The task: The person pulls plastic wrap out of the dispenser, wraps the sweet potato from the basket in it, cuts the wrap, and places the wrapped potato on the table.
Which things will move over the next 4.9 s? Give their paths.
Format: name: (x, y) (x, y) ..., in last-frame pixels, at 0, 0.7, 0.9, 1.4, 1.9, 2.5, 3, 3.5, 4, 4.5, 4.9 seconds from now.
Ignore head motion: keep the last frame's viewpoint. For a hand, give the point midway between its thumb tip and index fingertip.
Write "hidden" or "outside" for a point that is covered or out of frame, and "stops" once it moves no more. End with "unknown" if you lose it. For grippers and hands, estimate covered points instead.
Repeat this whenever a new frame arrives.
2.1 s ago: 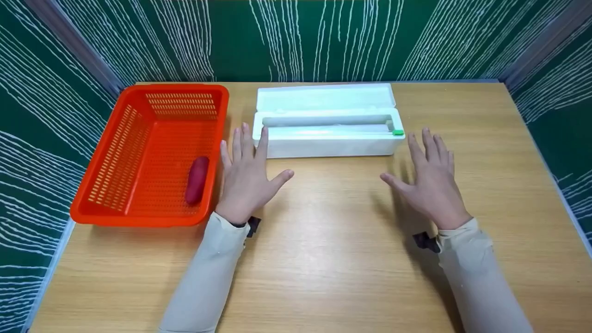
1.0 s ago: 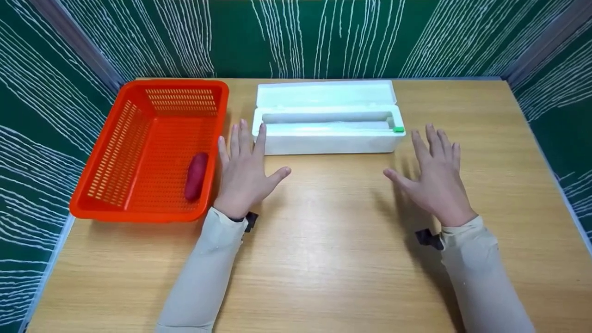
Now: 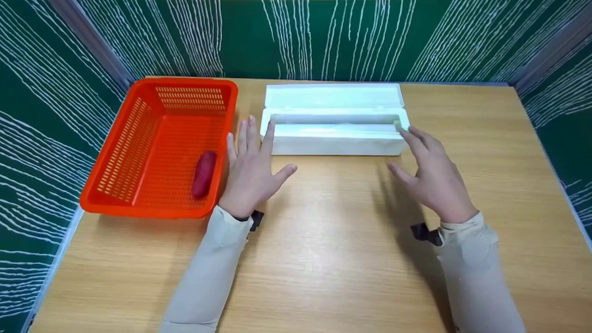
right hand: (405, 146) (406, 148) (406, 148) (403, 152) (401, 154) (402, 154) (401, 160) (403, 162) (405, 161) (411, 159) (412, 158)

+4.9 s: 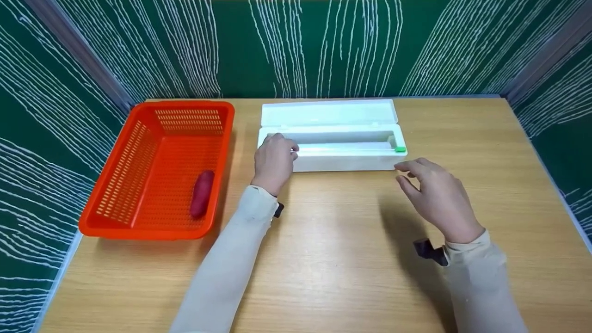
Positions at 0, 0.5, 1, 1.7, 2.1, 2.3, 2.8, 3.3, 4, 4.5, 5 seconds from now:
left hand: (309, 151) (307, 152) (298, 152) (294, 153) stops
right hand: (408, 172) (408, 171) (401, 140) (396, 138) (398, 139) (394, 144) (390, 149) (391, 144) (382, 153) stops

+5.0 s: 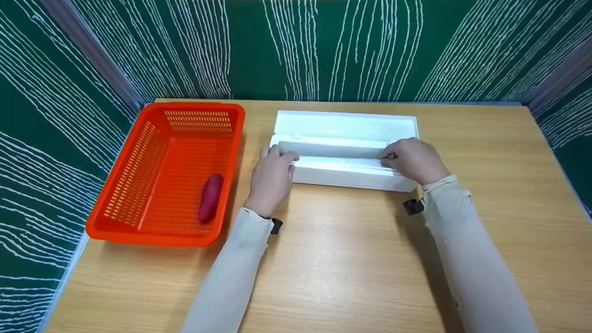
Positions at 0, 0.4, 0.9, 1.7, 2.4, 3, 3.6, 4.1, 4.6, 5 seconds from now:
left hand: (307, 162) (307, 163) (309, 160) (337, 154) (325, 148) (323, 147) (327, 153) (321, 151) (324, 152) (325, 155)
right hand: (393, 161) (393, 161) (375, 161) (372, 156) (373, 158) (374, 154) (374, 152) (376, 154) (394, 159) (401, 160)

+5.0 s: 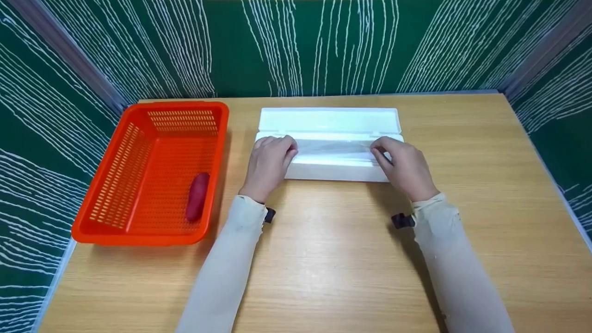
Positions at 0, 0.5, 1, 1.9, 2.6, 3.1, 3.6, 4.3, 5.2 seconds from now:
left hand: (309, 148) (306, 156) (304, 157) (305, 150) (304, 151) (304, 152) (303, 153) (302, 145) (302, 164)
right hand: (383, 149) (377, 150) (378, 151) (379, 158) (391, 147) (383, 155) (394, 144) (401, 137) (397, 144)

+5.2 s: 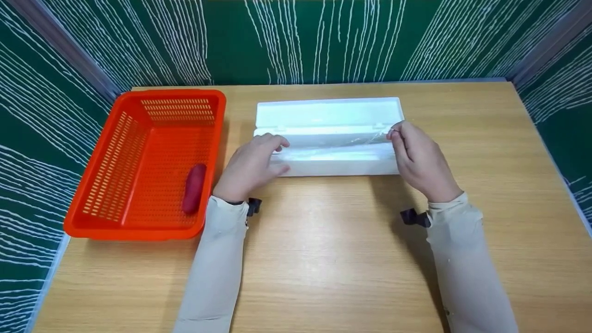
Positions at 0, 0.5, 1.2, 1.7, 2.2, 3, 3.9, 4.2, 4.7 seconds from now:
clear plastic wrap: (335, 145) (331, 143) (336, 138) (337, 136) (339, 134) (340, 131) (341, 129) stops
left hand: (302, 155) (291, 140) (291, 129) (290, 127) (290, 126) (288, 124) stops
right hand: (402, 135) (398, 139) (408, 129) (412, 126) (419, 122) (420, 122) (423, 121) (425, 120) (429, 119)

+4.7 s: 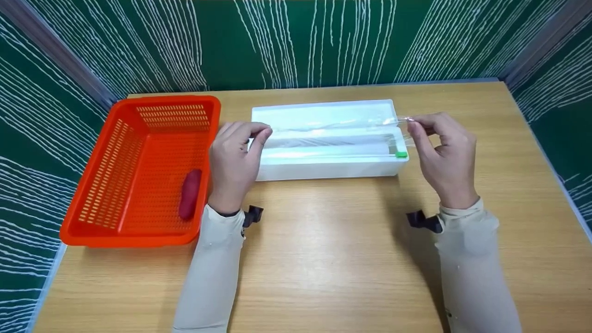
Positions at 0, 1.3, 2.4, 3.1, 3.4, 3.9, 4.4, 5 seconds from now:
clear plastic wrap: (336, 130) (337, 126) (339, 120) stops
left hand: (281, 125) (277, 119) (277, 112) (273, 110) (271, 110) (270, 109) stops
right hand: (421, 120) (425, 111) (435, 103) (436, 95) (436, 94) (439, 91) (443, 91) (445, 89)

